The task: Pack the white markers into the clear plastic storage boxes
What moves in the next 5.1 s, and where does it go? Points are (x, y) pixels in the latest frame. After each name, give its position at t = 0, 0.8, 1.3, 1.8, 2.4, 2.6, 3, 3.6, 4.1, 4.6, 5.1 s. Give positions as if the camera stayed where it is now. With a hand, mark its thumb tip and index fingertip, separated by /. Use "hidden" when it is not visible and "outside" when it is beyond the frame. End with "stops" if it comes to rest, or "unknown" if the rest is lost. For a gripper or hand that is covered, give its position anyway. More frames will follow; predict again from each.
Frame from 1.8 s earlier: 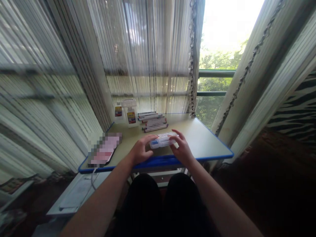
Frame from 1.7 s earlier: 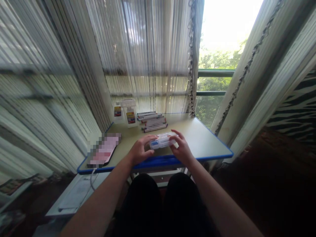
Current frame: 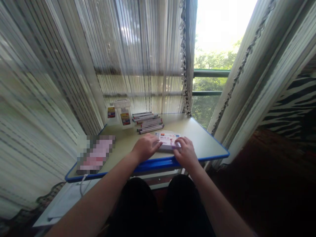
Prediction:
flat plastic marker case with printed label: (167, 140) (180, 127) (178, 115) (179, 112) (180, 112) (180, 112) (180, 112) (180, 112) (181, 113) (178, 114) (178, 116)
left hand: (162, 144)/(161, 140) (174, 135)/(172, 130) unknown
right hand: (174, 149)/(173, 143) (185, 133)/(186, 131) (184, 117)/(181, 116) (185, 117)/(182, 115) (186, 117)/(184, 115) (186, 117)/(184, 115) (186, 118)/(184, 115) (186, 118)/(184, 115) (185, 119)/(184, 115) (185, 119)/(184, 115) (185, 121)/(184, 117)

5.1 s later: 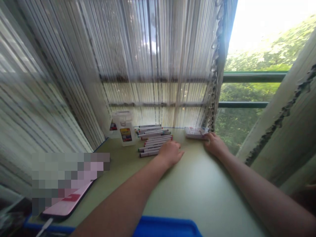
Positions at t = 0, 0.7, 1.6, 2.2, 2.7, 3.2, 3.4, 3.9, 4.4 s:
flat plastic marker case with printed label: (196, 133) (199, 139) (209, 144) stops
clear plastic storage box with hinged lid: (126, 129) (126, 129) (127, 128) (131, 127) (143, 129) (164, 139) (164, 139) (192, 138) (185, 138)
white marker with purple ends: (151, 154) (151, 154) (151, 154) (151, 154) (151, 154) hidden hidden hidden (161, 150)
left hand: (185, 152)/(180, 150) (189, 154)/(185, 152) (121, 133)/(115, 127) (129, 133)/(113, 126) (146, 138)/(123, 127) (173, 155)/(145, 135) (173, 154)/(145, 135) (162, 148)/(161, 137) (159, 153)/(160, 149)
right hand: (206, 141)/(204, 135) (202, 147)/(200, 140) (142, 128)/(141, 121) (121, 117)/(129, 111) (131, 106)/(141, 109) (188, 122)/(173, 126) (174, 154)/(172, 140) (179, 151)/(184, 140) (184, 153)/(186, 141)

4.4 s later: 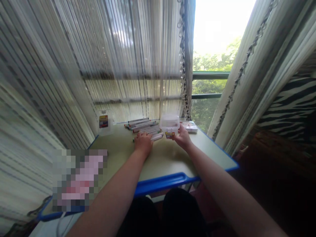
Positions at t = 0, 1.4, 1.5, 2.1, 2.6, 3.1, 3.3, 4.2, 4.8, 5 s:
clear plastic storage box with hinged lid: (170, 126) (168, 128) (167, 127) (166, 127) (164, 128) (166, 127) (169, 127) (170, 122) (169, 127) (170, 126)
white marker with purple ends: (152, 138) (153, 131) (153, 130) (154, 132) (154, 133) (158, 133) (161, 132) (162, 126) (162, 133) (163, 132)
left hand: (152, 140)/(151, 137) (150, 131)/(156, 128) (150, 131)/(156, 128) (152, 133)/(158, 129) (149, 132)/(156, 131) (153, 136)/(158, 128) (159, 132)/(157, 129) (153, 137)/(151, 133) (153, 141)/(153, 139) (152, 139)/(152, 137)

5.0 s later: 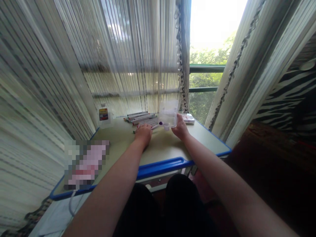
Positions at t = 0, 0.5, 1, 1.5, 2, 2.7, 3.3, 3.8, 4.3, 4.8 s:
white marker with blue ends: (151, 128) (144, 115) (155, 120) (160, 124) (165, 127) (169, 128) (169, 127) (169, 126) (173, 126) (174, 126)
left hand: (151, 131)/(151, 129) (149, 119)/(146, 116) (159, 124)/(157, 118) (164, 125)/(163, 122) (168, 129)/(168, 124) (171, 129)/(169, 127) (171, 131)/(169, 124) (147, 122)/(148, 117) (147, 131)/(145, 128) (149, 124)/(148, 123)
right hand: (171, 125)/(174, 115) (173, 125)/(174, 115) (171, 126)/(173, 115) (169, 126)/(172, 116) (168, 128)/(170, 117) (167, 128)/(170, 119) (167, 128)/(170, 119) (165, 127)/(169, 118) (168, 127)/(169, 118) (169, 125)/(171, 118)

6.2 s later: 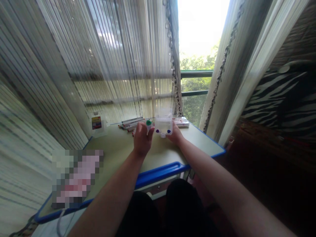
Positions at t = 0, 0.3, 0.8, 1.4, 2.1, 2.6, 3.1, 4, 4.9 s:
white marker with green ends: (149, 125) (150, 133) (156, 136) (157, 137) (155, 134) (156, 130) (158, 128) (162, 134) (162, 134)
left hand: (153, 128)/(152, 123) (158, 129)/(156, 124) (164, 134)/(158, 135) (165, 133)/(154, 126) (163, 130)/(152, 131) (164, 131)/(158, 129) (160, 133)/(161, 127) (165, 137)/(163, 132) (144, 137)/(144, 135)

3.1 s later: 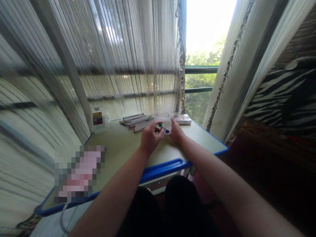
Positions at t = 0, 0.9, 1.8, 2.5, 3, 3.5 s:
white marker with green ends: (160, 125) (164, 131) stops
white marker with brown ends: hidden hidden (147, 130) (151, 115) (156, 129) (154, 129)
left hand: (163, 130)/(163, 124) (167, 134)/(165, 129) (145, 134)/(145, 132) (143, 126)/(145, 121) (157, 127)/(156, 122) (156, 126)/(155, 123)

